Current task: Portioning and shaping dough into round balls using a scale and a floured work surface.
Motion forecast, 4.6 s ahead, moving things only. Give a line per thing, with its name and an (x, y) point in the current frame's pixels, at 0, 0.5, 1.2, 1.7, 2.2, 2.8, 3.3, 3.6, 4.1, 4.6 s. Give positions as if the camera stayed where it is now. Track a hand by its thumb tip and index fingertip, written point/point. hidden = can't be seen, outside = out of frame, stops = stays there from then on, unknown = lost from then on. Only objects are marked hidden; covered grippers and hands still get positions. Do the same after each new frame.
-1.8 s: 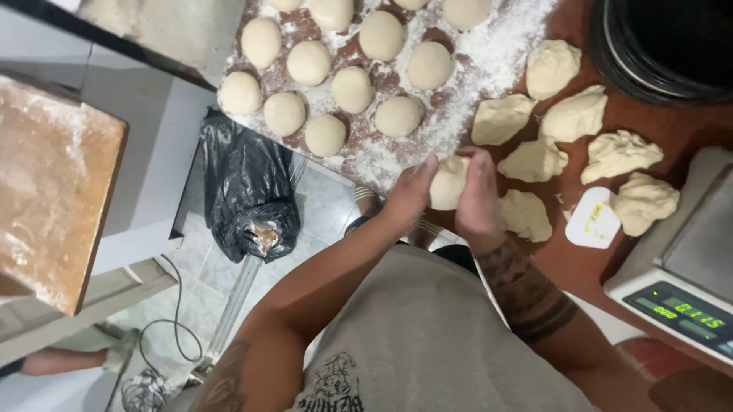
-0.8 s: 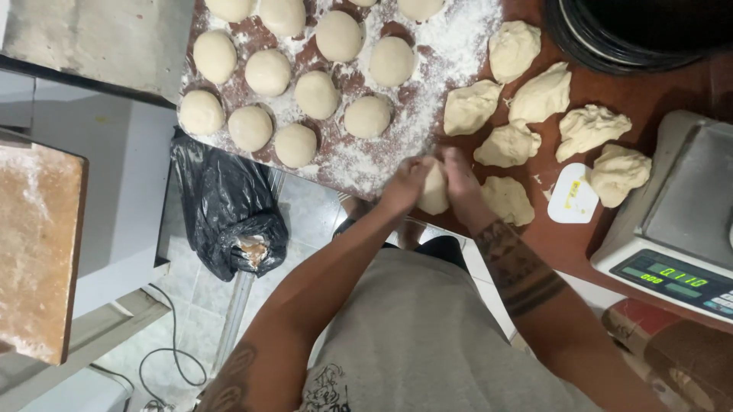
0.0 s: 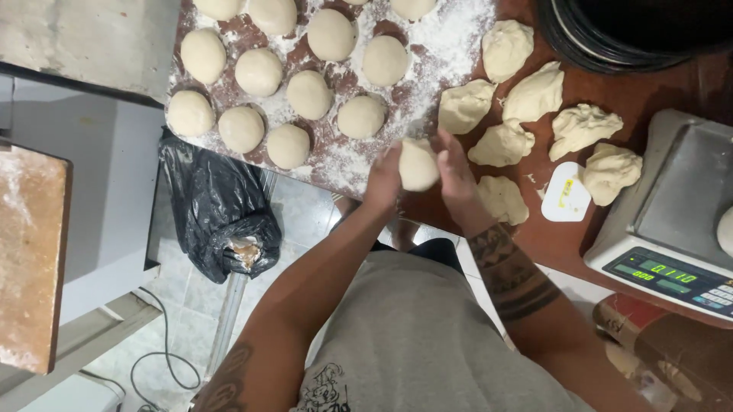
pale dough portion: (418, 165) (412, 183) (403, 160) (387, 164) (416, 169) (416, 166) (397, 179) (405, 188) (403, 167) (408, 175)
left hand: (410, 143)/(410, 151) (406, 155)/(404, 160) (350, 160)/(359, 167) (340, 173)/(345, 176) (387, 138)/(394, 158) (384, 140)/(399, 146) (392, 156)/(391, 131) (370, 152)/(393, 136) (383, 149)/(404, 142) (391, 148)/(413, 155)
right hand: (429, 156)/(430, 137) (427, 150)/(417, 145) (394, 179)/(400, 168) (380, 166)/(384, 169) (400, 192)/(426, 147) (429, 164)/(420, 161) (373, 194)/(398, 140) (400, 180)/(402, 175) (394, 177)/(409, 153) (395, 184)/(411, 157)

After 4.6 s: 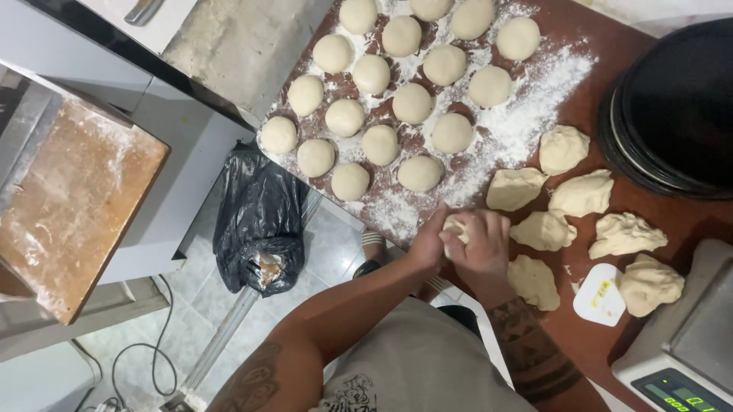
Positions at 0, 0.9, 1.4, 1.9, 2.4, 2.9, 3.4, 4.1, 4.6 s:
pale dough portion: (457, 231) (445, 236) (444, 242) (447, 236) (457, 242) (461, 237) (455, 246) stops
left hand: (447, 204)/(465, 216) (442, 210)/(450, 218) (432, 204)/(455, 213) (446, 209)/(457, 213) (452, 217)/(465, 221) (451, 212)/(466, 213) (448, 210)/(469, 216) (454, 227)/(452, 223) (436, 210)/(465, 217)
right hand: (446, 235)/(465, 217) (445, 230)/(457, 238) (449, 229)/(463, 236) (451, 230)/(458, 236) (465, 234)/(470, 224) (465, 230)/(477, 221) (456, 237)/(466, 245) (453, 235)/(471, 239) (451, 246)/(468, 241)

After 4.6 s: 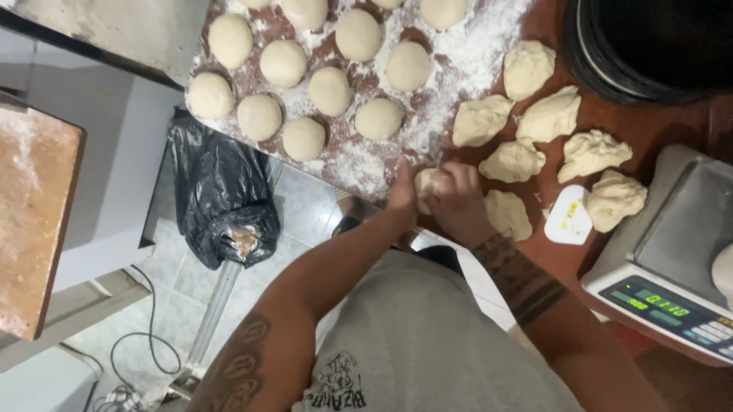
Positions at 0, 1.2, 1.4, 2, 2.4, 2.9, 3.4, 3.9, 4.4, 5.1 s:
pale dough portion: (428, 188) (364, 159) (358, 157) stops
pale dough portion: (507, 215) (507, 215) (507, 215) (507, 215) (507, 215) (507, 215) (501, 207) (488, 189) (429, 156) (450, 170)
left hand: (401, 154)/(433, 156) (353, 161)/(347, 136) (359, 165)/(368, 143) (348, 170)/(356, 154) (367, 182)/(370, 167) (359, 184)/(361, 173) (378, 187)/(382, 183) (381, 188)/(383, 184) (397, 187)/(391, 173) (451, 146)/(438, 145)
right hand: (420, 192)/(438, 184) (368, 156)/(379, 152) (380, 167)/(393, 160) (490, 223)/(508, 214) (486, 177)/(508, 162) (488, 176)/(505, 141) (495, 221)/(508, 202) (495, 198)/(507, 181) (424, 161)/(425, 154) (473, 149)/(459, 155)

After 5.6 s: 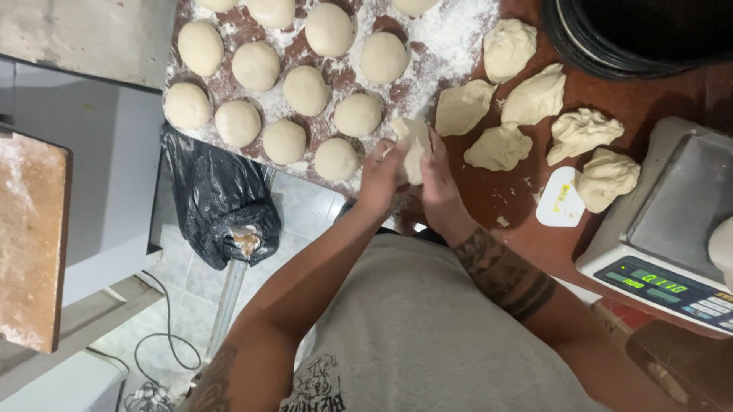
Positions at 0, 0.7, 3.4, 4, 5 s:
pale dough portion: (411, 148) (417, 149) (393, 169) (393, 183) (402, 176)
left hand: (403, 136)/(397, 139) (364, 145)/(369, 141) (387, 150)/(383, 148) (384, 148)/(392, 173) (389, 148)/(393, 147)
right hand: (413, 143)/(419, 129) (435, 123)/(429, 124) (407, 133)/(398, 137) (395, 156)/(394, 147) (407, 160)/(413, 163)

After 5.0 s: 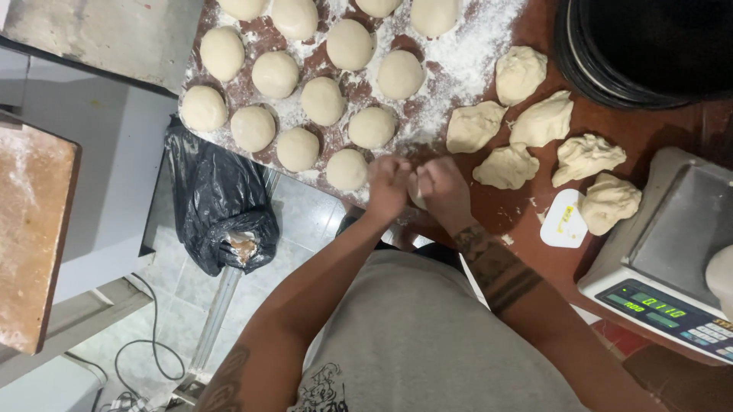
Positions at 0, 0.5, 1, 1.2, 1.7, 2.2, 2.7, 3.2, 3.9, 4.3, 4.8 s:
pale dough portion: (416, 189) (409, 189) (405, 196) (418, 209) (413, 207) (412, 203) (406, 189) (412, 181) (422, 205) (429, 201) (426, 189)
left hand: (405, 161)/(408, 160) (397, 148)/(422, 159) (375, 162)/(414, 177) (376, 169)/(401, 165) (377, 160)/(408, 161) (404, 161)/(417, 178) (391, 160)/(413, 163) (393, 157)/(414, 153) (405, 163)/(409, 169) (411, 150)/(419, 172) (417, 165)/(419, 187)
right hand: (421, 173)/(427, 177) (396, 186)/(411, 183) (397, 183)/(397, 180) (406, 188)/(424, 196) (407, 188)/(419, 192) (408, 187)/(423, 193) (396, 188)/(409, 189) (421, 162)/(413, 184) (415, 192)/(428, 197) (419, 185)/(431, 190) (419, 180)/(435, 182)

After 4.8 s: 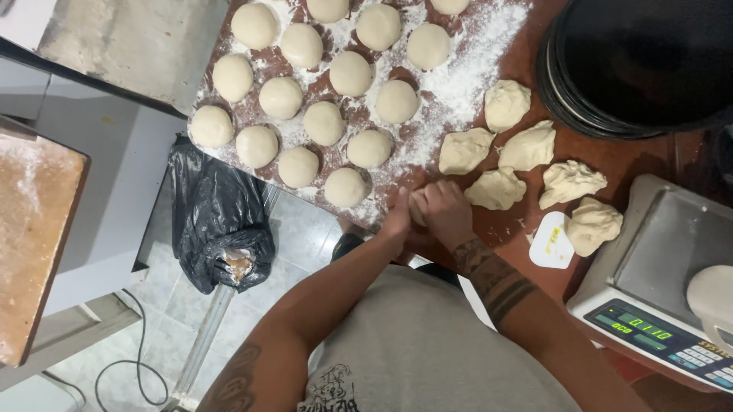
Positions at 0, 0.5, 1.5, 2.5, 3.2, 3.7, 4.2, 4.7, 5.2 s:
pale dough portion: (419, 206) (407, 193) (399, 197) (501, 6) (499, 18) stops
pale dough portion: (465, 151) (465, 151) (465, 151) (465, 151) (462, 150) (514, 102) (446, 98) (416, 162) (435, 196)
left hand: (412, 183)/(413, 205) (398, 178)/(400, 182) (289, 263)/(290, 265) (215, 300)/(224, 302) (276, 258)/(281, 255) (278, 294)/(282, 295) (301, 275)/(299, 274) (356, 215)/(354, 214) (451, 166)/(420, 168)
right hand: (414, 198)/(428, 201) (398, 196)/(411, 176) (389, 215)/(407, 187) (486, 28)/outside (435, 159)/(456, 135) (517, 99)/(517, 89) (432, 120)/(432, 111) (421, 160)/(421, 142) (441, 176)/(447, 166)

